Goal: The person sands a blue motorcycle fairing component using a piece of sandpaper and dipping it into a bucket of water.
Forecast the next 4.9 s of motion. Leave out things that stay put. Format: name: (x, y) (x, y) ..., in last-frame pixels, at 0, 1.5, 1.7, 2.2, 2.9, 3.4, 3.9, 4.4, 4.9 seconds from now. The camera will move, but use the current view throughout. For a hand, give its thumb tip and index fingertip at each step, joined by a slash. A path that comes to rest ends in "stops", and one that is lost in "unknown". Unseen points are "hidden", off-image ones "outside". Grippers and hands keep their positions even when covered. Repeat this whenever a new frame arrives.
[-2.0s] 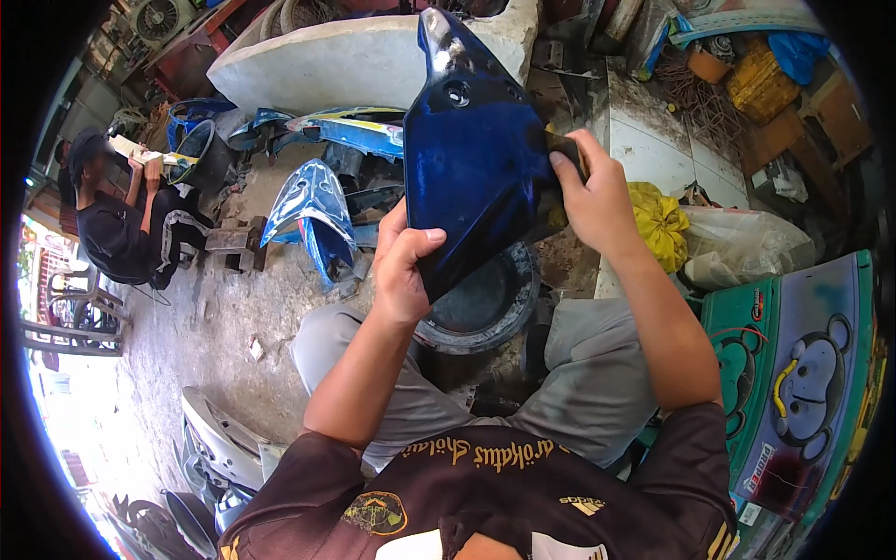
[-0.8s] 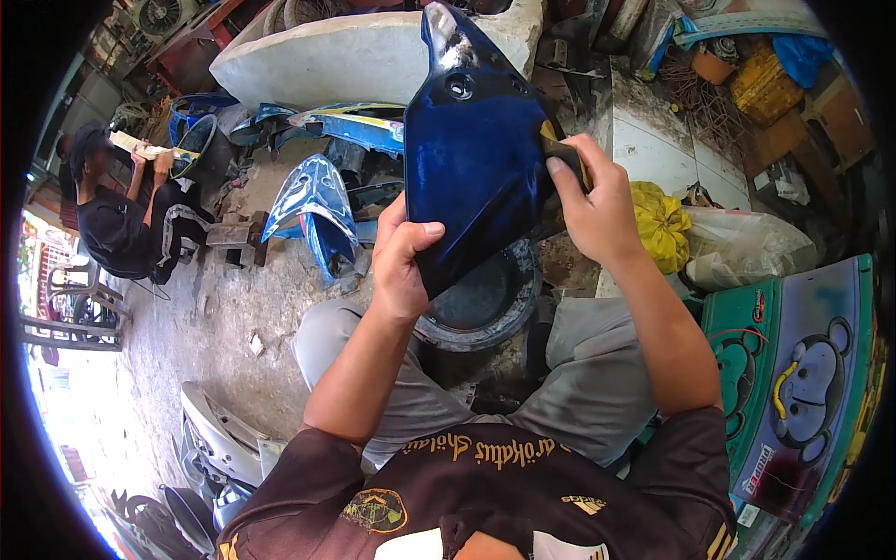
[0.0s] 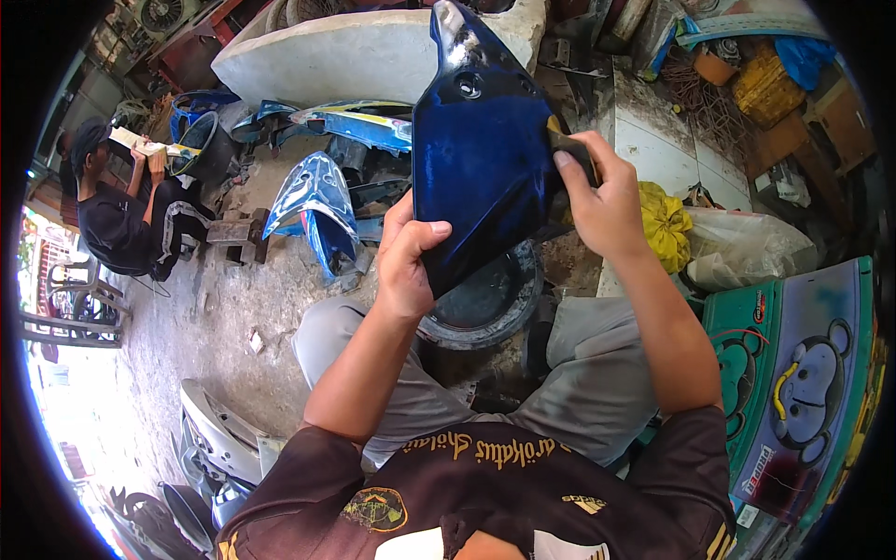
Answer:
folded yellow-brown sandpaper: (570, 148) (562, 154) (558, 157) (554, 157) (554, 160) (564, 146) (573, 141) (559, 153) (557, 155)

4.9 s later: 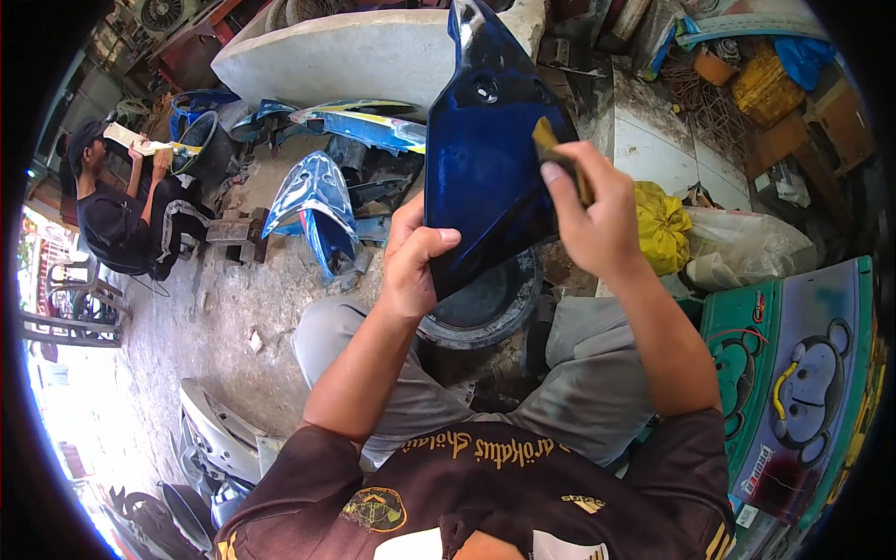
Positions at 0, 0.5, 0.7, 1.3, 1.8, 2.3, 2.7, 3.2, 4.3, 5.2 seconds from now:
dark blue motorcycle fairing panel: (491, 160) (504, 161) (502, 164) (515, 167) (514, 170) (512, 171) (515, 172) (517, 173) (529, 179) (521, 176)
folded yellow-brown sandpaper: (557, 154) (591, 139) (557, 160) (600, 133) (580, 148) (584, 140) (596, 132) (608, 132) (612, 130) (596, 137)
left hand: (444, 239)/(479, 183) (446, 245)/(483, 188) (449, 244)/(486, 191) (453, 250)/(493, 202) (453, 254)/(495, 204) (452, 251)/(493, 204) (453, 254)/(496, 205) (447, 254)/(493, 204) (455, 257)/(501, 212) (452, 258)/(498, 213)
right hand: (554, 164)/(557, 153) (573, 147)/(574, 140) (557, 167)/(562, 157) (578, 143)/(582, 138) (574, 155)/(578, 147) (577, 148)/(578, 140) (585, 141)/(585, 134) (593, 138)/(593, 131) (597, 135)/(597, 127) (591, 145)/(591, 136)

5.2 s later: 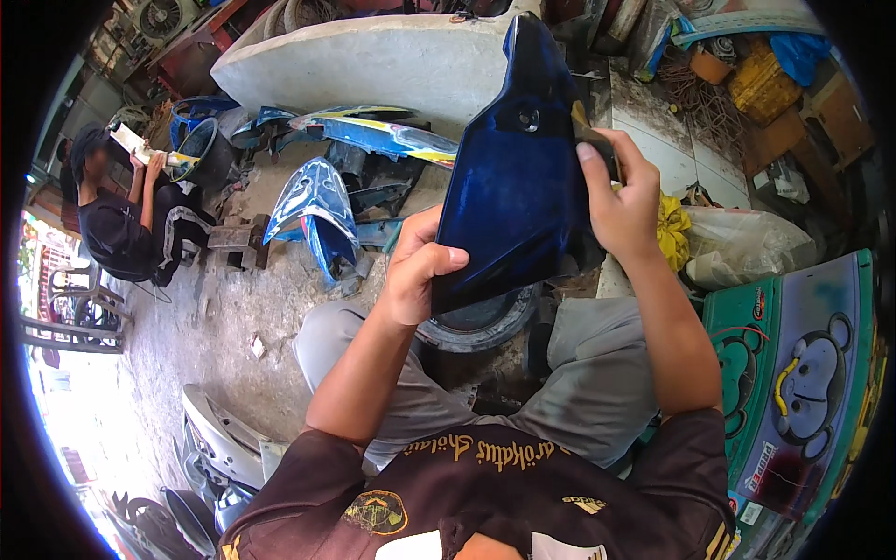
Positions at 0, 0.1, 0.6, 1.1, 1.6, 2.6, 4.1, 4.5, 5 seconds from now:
dark blue motorcycle fairing panel: (518, 179) (517, 179) (513, 177) (501, 168) (514, 175) (504, 170) (492, 168) stops
folded yellow-brown sandpaper: (592, 139) (595, 135) (601, 132) (577, 146) (601, 139) (590, 145) (580, 151) (576, 156) (567, 159)
left hand: (451, 260)/(496, 216) (452, 260)/(496, 215) (445, 260)/(487, 209) (441, 253)/(484, 199) (451, 258)/(492, 206) (448, 249)/(485, 198) stops
right hand: (587, 147)/(587, 138) (588, 143)/(589, 135) (584, 143)/(586, 134) (577, 152)/(576, 140) (587, 148)/(589, 136) (576, 156)/(575, 143) (570, 164)/(570, 150) (571, 168)/(569, 157) (563, 170)/(564, 154)

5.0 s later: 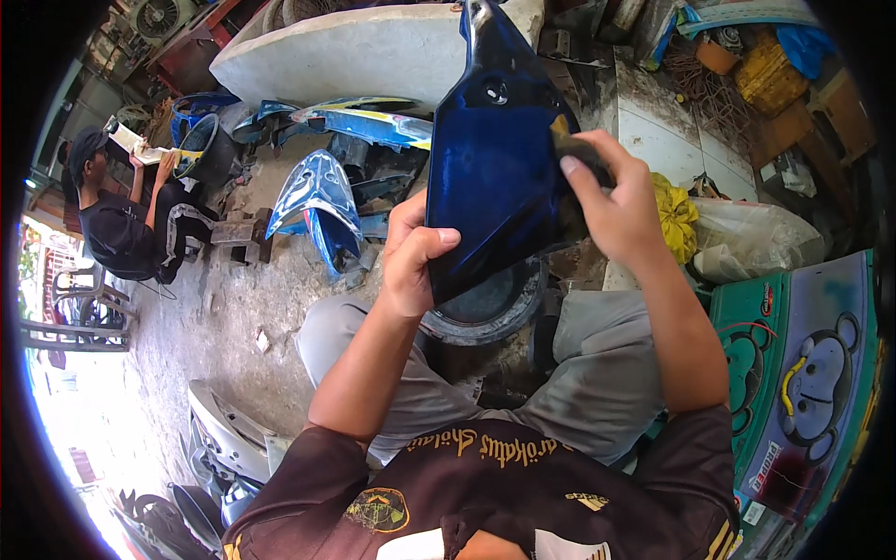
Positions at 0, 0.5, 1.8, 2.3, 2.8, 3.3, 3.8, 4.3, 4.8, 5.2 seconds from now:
dark blue motorcycle fairing panel: (494, 158) (512, 163) (502, 163) (514, 166) (508, 164) (503, 161) (498, 160) (485, 159) stops
folded yellow-brown sandpaper: (574, 148) (608, 135) (582, 146) (602, 135) (572, 160) (570, 154) (568, 153) (518, 192) (542, 169) (537, 169)
left hand: (442, 243)/(483, 187) (448, 245)/(488, 190) (450, 245)/(491, 190) (454, 249)/(493, 196) (455, 245)/(496, 195) (454, 237)/(492, 190) (452, 232)/(488, 187) (445, 227)/(474, 181) stops
right hand: (570, 160)/(571, 143) (588, 148)/(589, 134) (576, 160)/(575, 149) (586, 148)/(586, 139) (567, 171)/(569, 157) (564, 167)/(568, 154) (561, 172)/(559, 159) (522, 211)/(518, 195) (533, 194)/(528, 176) (528, 195)/(523, 180)

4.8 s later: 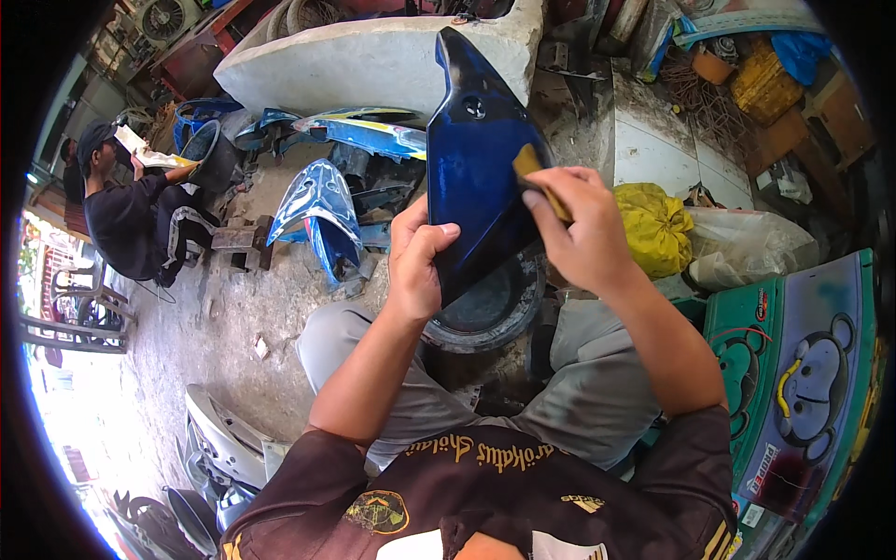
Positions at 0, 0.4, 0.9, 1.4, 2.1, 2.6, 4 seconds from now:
folded yellow-brown sandpaper: (536, 179) (532, 179) (508, 204) (516, 191) (521, 196) (528, 187) (525, 187)
right hand: (528, 203)/(523, 187) (523, 204)/(518, 190) (508, 229)/(502, 210) (515, 211)/(510, 190) stops

